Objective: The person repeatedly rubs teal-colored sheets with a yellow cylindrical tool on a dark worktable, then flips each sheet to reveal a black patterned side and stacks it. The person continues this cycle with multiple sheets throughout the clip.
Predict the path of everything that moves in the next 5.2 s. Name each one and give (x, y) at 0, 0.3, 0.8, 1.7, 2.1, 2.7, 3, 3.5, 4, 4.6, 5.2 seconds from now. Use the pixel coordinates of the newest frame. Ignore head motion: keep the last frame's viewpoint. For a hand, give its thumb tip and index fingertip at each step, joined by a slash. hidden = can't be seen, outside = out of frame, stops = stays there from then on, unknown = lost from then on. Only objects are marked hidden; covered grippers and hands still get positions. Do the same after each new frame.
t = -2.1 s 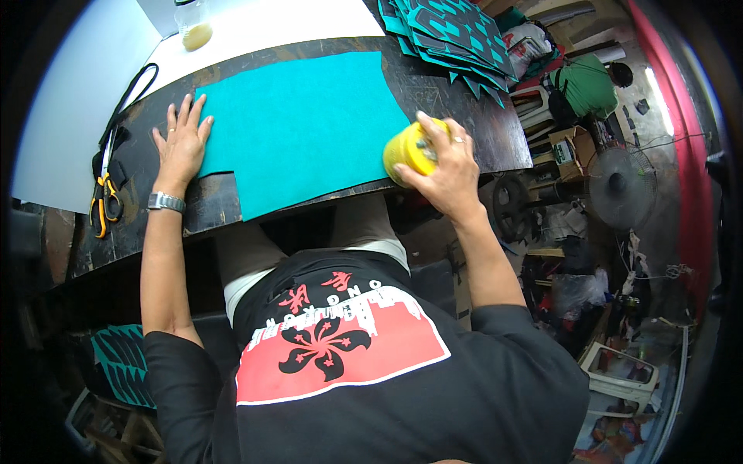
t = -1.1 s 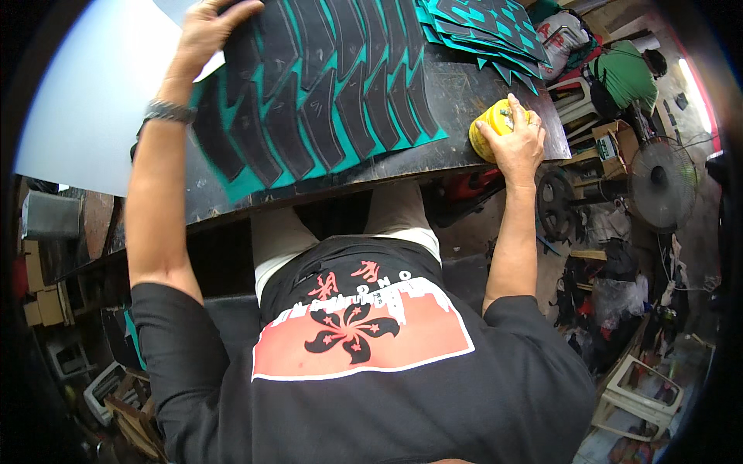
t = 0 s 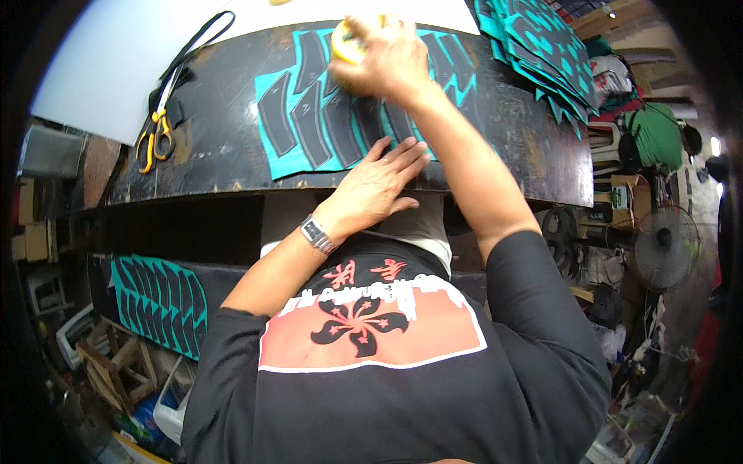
yellow cylindrical jar: (358, 49) (260, 96) (422, 28) (466, 85) (475, 78) (531, 125) (565, 143) (572, 144) (572, 144) (572, 144) (554, 139)
teal sheet with black pattern and notched corner: (354, 107) (376, 99) (367, 95) (379, 98) (383, 99) (387, 103) (389, 113) (388, 110) (574, 30) (550, 27) (560, 50)
left hand: (415, 204)/(428, 154) (417, 192)/(430, 154) (377, 134)/(382, 108) unknown
right hand: (341, 66)/(350, 23) (259, 131)/(242, 75) (408, 13)/(409, 8) (436, 91)/(457, 48) (447, 85)/(471, 47) (503, 121)/(537, 95) (544, 116)/(592, 108) (464, 113)/(495, 97) (615, 89)/(621, 83) (562, 65)/(572, 64) (565, 112)/(583, 108)

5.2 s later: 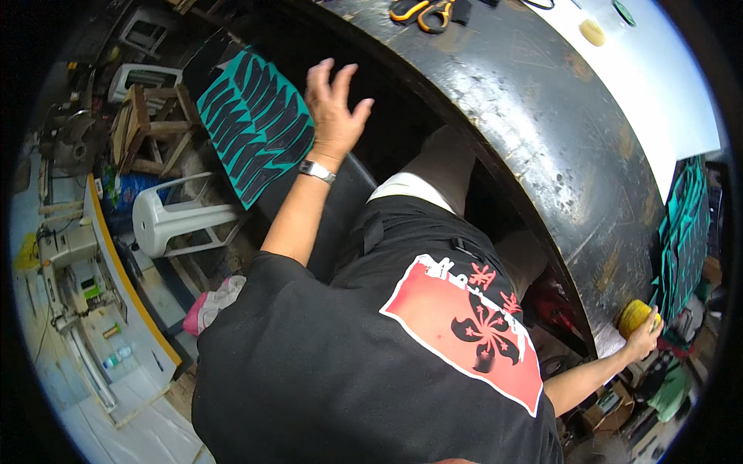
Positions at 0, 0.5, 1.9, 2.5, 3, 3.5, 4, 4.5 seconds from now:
yellow cylindrical jar: (637, 320) (638, 319) (664, 355) (664, 355) (664, 355) (664, 355) (664, 355) (653, 306)
teal sheet with black pattern and wavy edge: (255, 123) (245, 124) (593, 179) (675, 215) (577, 175) (588, 177) (603, 189) (589, 175)
left hand: (368, 102)/(352, 70) (297, 129)/(289, 115) (516, 99)/(529, 89) (497, 75)/(498, 40) (490, 25)/(509, 40) (477, 114)/(491, 98) (568, 167)/(593, 138) (568, 214)/(597, 187)
right hand: (654, 310)/(662, 320) (654, 308)/(662, 320) (588, 279)/(643, 268) (690, 287)/(698, 275) (638, 253)/(634, 251) (626, 225)/(660, 235) (648, 299)/(668, 315) (616, 269)/(644, 264)

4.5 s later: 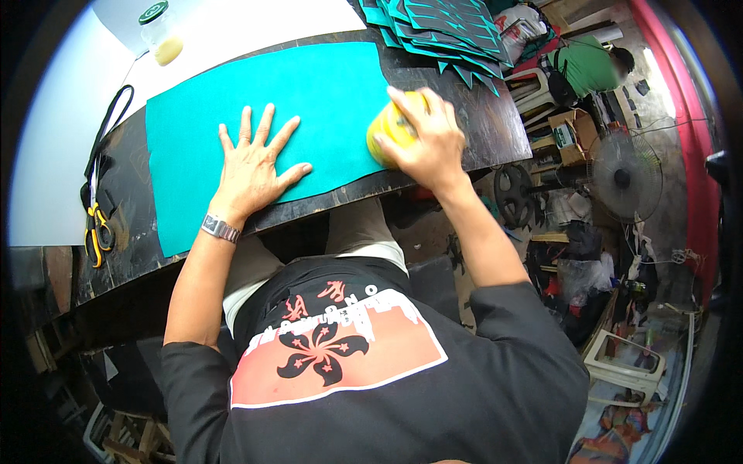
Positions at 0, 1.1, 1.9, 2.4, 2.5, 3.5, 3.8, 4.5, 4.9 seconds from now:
yellow cylindrical jar: (398, 130) (340, 34) (294, 48) (174, 235) (190, 165) (188, 99) (218, 64) (186, 81) (132, 262)
teal sheet with black pattern and wavy edge: (269, 133) (270, 136) (268, 140) (262, 139) (259, 141) (254, 146) (249, 147) (250, 146) (269, 136)
left hand: (303, 168)/(293, 121) (306, 165)/(293, 119) (220, 149)/(203, 113) (192, 150)/(179, 120) (190, 151)/(178, 121) (185, 145)/(176, 118) (183, 152)/(177, 122) (171, 149)/(171, 122) (170, 152)/(167, 124)
right hand: (382, 130)/(392, 90) (330, 18)/(342, 5) (285, 47)/(298, 13) (266, 213)/(239, 164) (251, 156)/(237, 105) (213, 82)/(225, 60) (230, 56)/(225, 51) (193, 70)/(191, 60) (197, 252)/(153, 215)

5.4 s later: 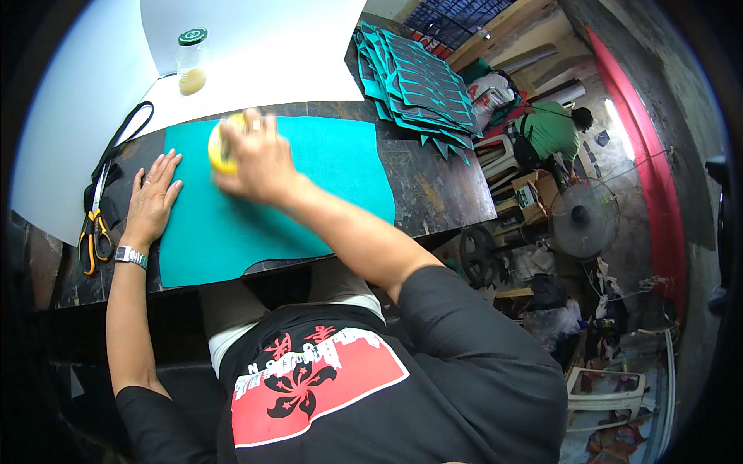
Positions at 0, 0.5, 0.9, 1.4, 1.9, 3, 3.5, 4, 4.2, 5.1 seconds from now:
yellow cylindrical jar: (234, 148) (337, 209) (146, 240) (396, 189) (158, 225) (302, 129) (174, 119) (167, 174) (211, 113) (236, 142)
teal sheet with black pattern and wavy edge: (279, 195) (262, 194) (275, 192) (261, 197) (254, 192) (252, 192) (243, 202) (252, 197) (241, 197) (252, 194)
left hand: (178, 183)/(177, 156) (179, 191)/(178, 157) (177, 194)/(178, 158) (278, 269)/(284, 232) (292, 293)/(296, 249) (288, 272)/(292, 238) (289, 270)/(290, 239) (289, 271)/(285, 232) (269, 252)/(272, 234) (188, 195)/(175, 163)
right hand: (224, 178)/(228, 129) (323, 222)/(339, 175) (155, 274)/(131, 226) (380, 185)/(408, 153) (167, 253)/(136, 205) (284, 134)/(306, 95) (156, 126)/(163, 90) (174, 199)/(158, 155) (193, 127)/(187, 113) (228, 156)/(231, 110)

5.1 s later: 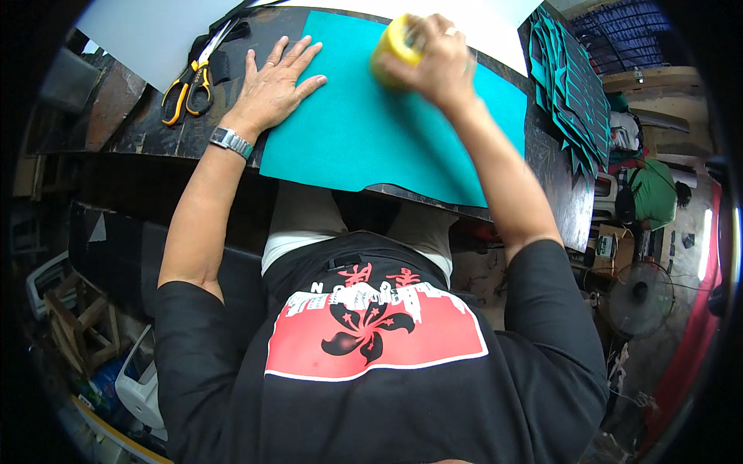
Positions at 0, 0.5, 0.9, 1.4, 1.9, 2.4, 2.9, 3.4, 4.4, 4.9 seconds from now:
yellow cylindrical jar: (401, 52) (402, 193) (512, 65) (524, 212) (534, 88) outside (243, 137) (438, 41) (532, 153) (503, 86)
teal sheet with black pattern and wavy edge: (389, 110) (403, 114) (408, 117) (415, 114) (416, 122) (399, 118) (400, 109) (397, 116) (406, 116) (408, 115)
left hand: (319, 82)/(316, 46) (315, 80)/(311, 46) (329, 79)/(332, 46) (412, 153)/(420, 110) (414, 157)/(423, 115) (421, 160)/(426, 119) (426, 158)/(432, 117) (335, 64)/(344, 35) (315, 60)/(322, 33) (311, 61)/(320, 35)
right hand: (385, 62)/(408, 20) (388, 211)/(394, 156) (495, 45)/(515, 38) (485, 214)/(522, 183) (510, 67)/(520, 64) (307, 11)/outside (243, 171)/(223, 115) (420, 31)/(418, 27) (501, 142)/(540, 129) (461, 81)/(496, 63)

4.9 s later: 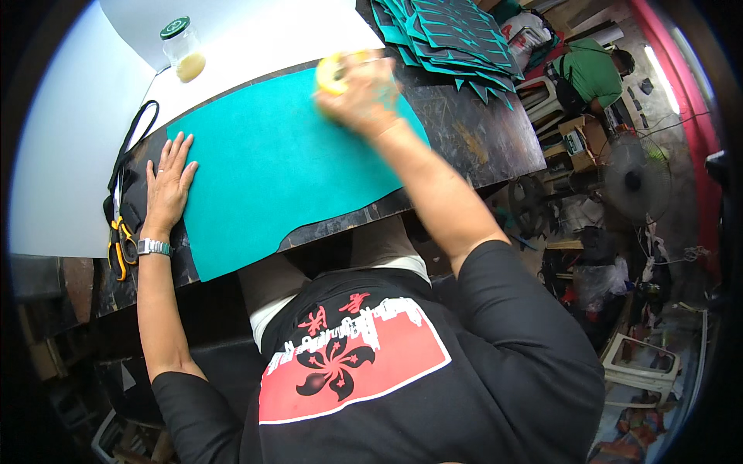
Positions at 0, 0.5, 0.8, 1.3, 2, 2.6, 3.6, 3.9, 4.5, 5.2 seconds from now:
yellow cylindrical jar: (339, 84) (181, 112) (320, 53) (453, 109) (451, 112) (451, 112) (451, 112) (451, 112) (443, 167) (245, 84)
teal sheet with black pattern and wavy edge: (290, 160) (305, 149) (294, 152) (301, 156) (299, 155) (299, 155) (299, 155) (299, 155) (295, 155) (290, 159)
left hand: (195, 165)/(190, 138) (188, 167)/(180, 140) (189, 165)/(179, 138) (192, 163)/(180, 139) (187, 163)/(175, 143) (186, 164)/(175, 144) (185, 166)/(174, 147) (188, 170)/(174, 151) (303, 213)/(284, 172) (309, 214)/(293, 173)
right hand: (316, 100)/(336, 61) (179, 140)/(180, 96) (296, 63)/(314, 33) (423, 101)/(468, 68) (481, 38)/(464, 40) (457, 47)/(458, 55) (453, 53)/(456, 36) (455, 64)/(483, 34) (428, 189)/(456, 140) (234, 112)/(237, 63)

